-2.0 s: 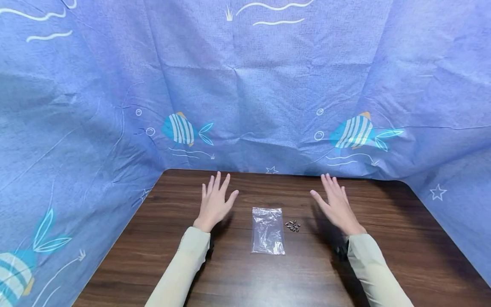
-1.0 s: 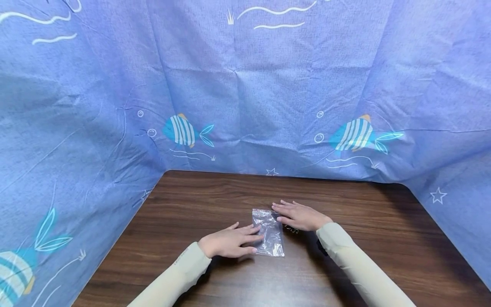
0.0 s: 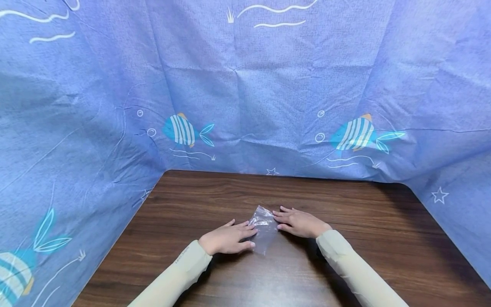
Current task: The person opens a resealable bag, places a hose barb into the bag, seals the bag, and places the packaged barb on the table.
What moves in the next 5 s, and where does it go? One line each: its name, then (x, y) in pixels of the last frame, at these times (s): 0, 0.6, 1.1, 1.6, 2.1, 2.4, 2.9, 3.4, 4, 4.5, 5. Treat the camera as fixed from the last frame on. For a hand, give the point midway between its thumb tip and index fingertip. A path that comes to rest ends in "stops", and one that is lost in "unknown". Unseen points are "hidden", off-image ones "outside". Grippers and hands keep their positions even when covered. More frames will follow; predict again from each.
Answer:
clear resealable plastic bag: (263, 229) (260, 223) (258, 223) stops
left hand: (257, 240) (253, 231) (250, 228) (249, 226) (259, 218) (266, 221) (270, 223) stops
right hand: (276, 223) (279, 231) (277, 239) (275, 240) (278, 225) (282, 218) (280, 221) (277, 221) (274, 221) stops

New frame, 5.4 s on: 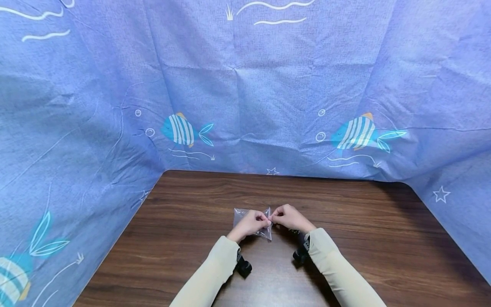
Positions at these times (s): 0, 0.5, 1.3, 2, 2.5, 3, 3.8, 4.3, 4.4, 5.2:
left hand: (269, 227) (268, 227) (266, 225) (260, 222) (255, 222) (255, 226) (263, 218) (269, 220) stops
right hand: (272, 222) (273, 223) (276, 222) (280, 223) (284, 225) (285, 225) (281, 221) (279, 221) (279, 222) (293, 223)

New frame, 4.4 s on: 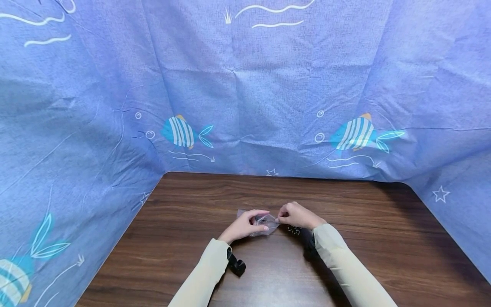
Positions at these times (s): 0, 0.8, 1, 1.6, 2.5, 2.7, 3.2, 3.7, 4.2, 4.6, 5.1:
small metal hose barb: hidden hidden hidden (298, 226) (295, 223) (293, 220) (280, 217) (276, 219) hidden hidden hidden
right hand: (279, 223) (292, 224) (296, 225) (301, 230) (298, 225) (295, 221) (282, 219) (277, 220) (278, 220) (288, 221) (296, 224)

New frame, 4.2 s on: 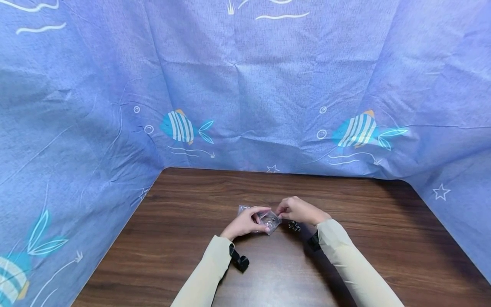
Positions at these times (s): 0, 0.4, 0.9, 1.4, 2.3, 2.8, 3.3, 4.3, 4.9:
small metal hose barb: hidden hidden hidden hidden (294, 221) (290, 217) (283, 215) (276, 216) hidden
right hand: (279, 218) (289, 218) (297, 221) (298, 224) (297, 224) (293, 219) (284, 216) (277, 217) (286, 220)

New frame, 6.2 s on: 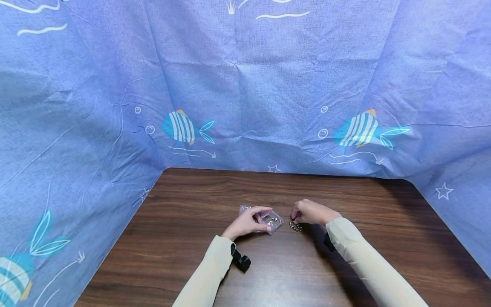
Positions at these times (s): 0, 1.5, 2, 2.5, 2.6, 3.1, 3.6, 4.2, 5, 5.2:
small metal hose barb: (292, 222) (290, 220) (286, 218) (279, 215) (278, 215) (276, 216) hidden hidden hidden hidden
right hand: (295, 223) (294, 221) (288, 218) (281, 218) (281, 218) (279, 219) (281, 219) (289, 223) (293, 225) (294, 225)

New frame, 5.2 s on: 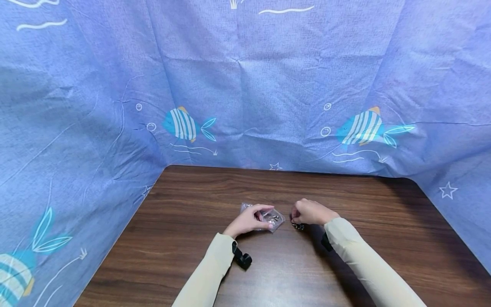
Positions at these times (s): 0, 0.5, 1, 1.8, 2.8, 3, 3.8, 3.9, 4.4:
small metal hose barb: (292, 223) (292, 221) (289, 216) (281, 213) (277, 215) hidden hidden hidden hidden
right hand: (296, 224) (295, 222) (292, 218) (283, 216) (279, 216) (281, 217) (295, 224) (296, 226) (299, 228)

